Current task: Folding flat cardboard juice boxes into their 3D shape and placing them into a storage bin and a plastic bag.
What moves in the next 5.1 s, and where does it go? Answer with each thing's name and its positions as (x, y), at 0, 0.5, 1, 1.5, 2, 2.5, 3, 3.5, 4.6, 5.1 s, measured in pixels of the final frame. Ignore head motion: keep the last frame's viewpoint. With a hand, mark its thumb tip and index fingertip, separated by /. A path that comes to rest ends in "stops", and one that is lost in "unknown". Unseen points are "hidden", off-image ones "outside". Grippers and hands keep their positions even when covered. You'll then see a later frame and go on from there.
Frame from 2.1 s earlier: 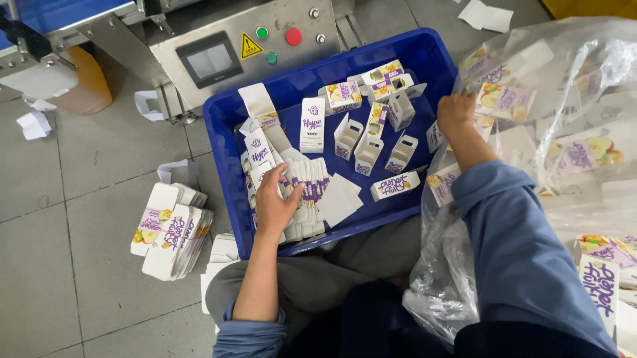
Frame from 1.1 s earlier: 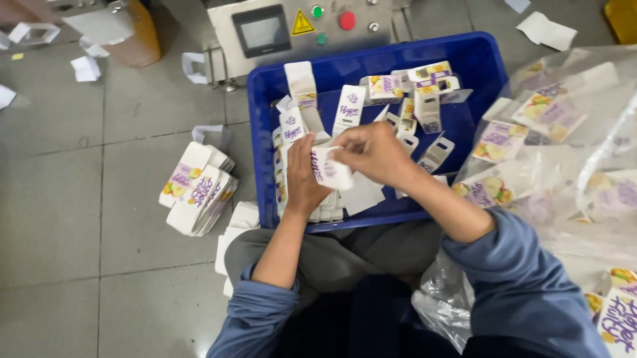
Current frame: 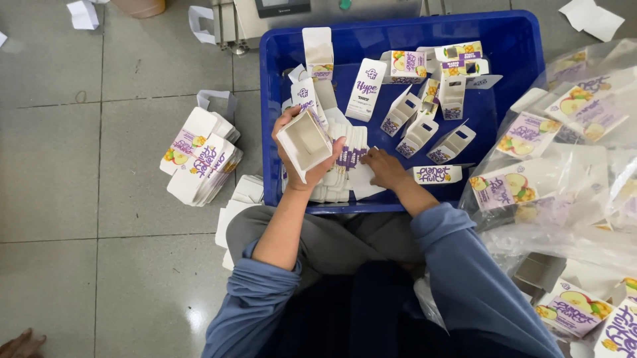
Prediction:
white and purple printed carton: (305, 144) (292, 134) (293, 132) (299, 131) (299, 138) (310, 124) (321, 133) (326, 129) (322, 138) (458, 66)
white paper insert: (364, 176) (368, 154) (365, 165) (365, 170) (366, 164) (381, 140) (334, 121) hidden hidden hidden
left hand: (345, 136)/(291, 115) (338, 138)/(300, 116) (337, 140)/(305, 119) (340, 136)/(295, 112) (340, 136)/(287, 112) (340, 142)/(296, 98) (337, 158)/(322, 105) (338, 155)/(323, 103) (343, 155)/(313, 105) (352, 147)/(329, 104)
right hand: (374, 182)/(364, 162) (383, 158)/(383, 154) (376, 165)/(380, 154) (369, 168)/(362, 162) (370, 179)/(371, 165) (384, 154)/(387, 133) (358, 128)/(333, 125) (349, 126)/(342, 124) (347, 162)/(331, 148) (464, 80)/(462, 74)

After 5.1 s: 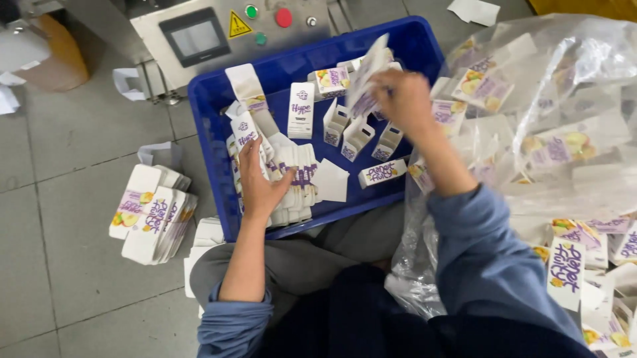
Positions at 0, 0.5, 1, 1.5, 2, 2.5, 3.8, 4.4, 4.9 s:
white and purple printed carton: (367, 82) (410, 106) (396, 117) (479, 58) outside hidden hidden hidden hidden
white and purple printed carton: (388, 142) (388, 142) (387, 144) (458, 91) outside hidden hidden hidden hidden
white and purple printed carton: (375, 105) (375, 105) (375, 105) (375, 105) (375, 105) (375, 105) (375, 123) hidden hidden
left hand: (295, 171)/(262, 136) (294, 169)/(279, 145) (294, 171)/(279, 148) (289, 177)/(280, 154) (288, 176)/(279, 154) (288, 179)/(277, 156) (290, 173)/(279, 152) stops
right hand: (376, 92)/(372, 88) (417, 107)/(419, 104) (396, 133)/(403, 124) (474, 97)/(478, 95) outside (436, 143)/(434, 137) (371, 128)/(374, 125) unknown

